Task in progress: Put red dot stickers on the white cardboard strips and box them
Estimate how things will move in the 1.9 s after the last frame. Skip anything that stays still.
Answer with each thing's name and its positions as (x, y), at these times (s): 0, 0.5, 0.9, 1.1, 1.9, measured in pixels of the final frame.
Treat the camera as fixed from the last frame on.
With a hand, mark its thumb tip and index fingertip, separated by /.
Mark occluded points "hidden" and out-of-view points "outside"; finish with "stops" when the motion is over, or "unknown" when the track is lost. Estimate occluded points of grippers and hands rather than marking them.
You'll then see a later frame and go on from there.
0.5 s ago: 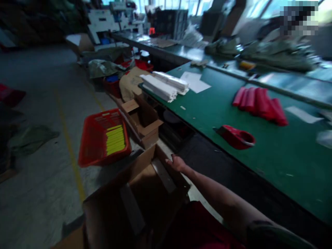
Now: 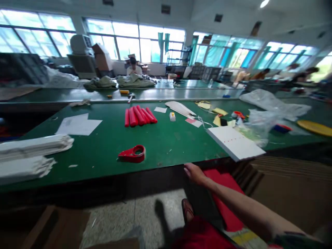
bunch of white cardboard strips with red dots: (236, 142) (236, 142) (234, 142) (231, 141) (184, 145)
right hand: (186, 170)/(185, 168) (249, 145)/(262, 148) (247, 147)/(254, 152) (243, 149)/(251, 155) (194, 154)/(201, 154)

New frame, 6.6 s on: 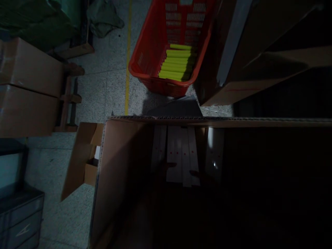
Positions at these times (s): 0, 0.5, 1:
right hand: (196, 164)/(194, 163) (191, 162)/(189, 162) (172, 162)/(176, 157)

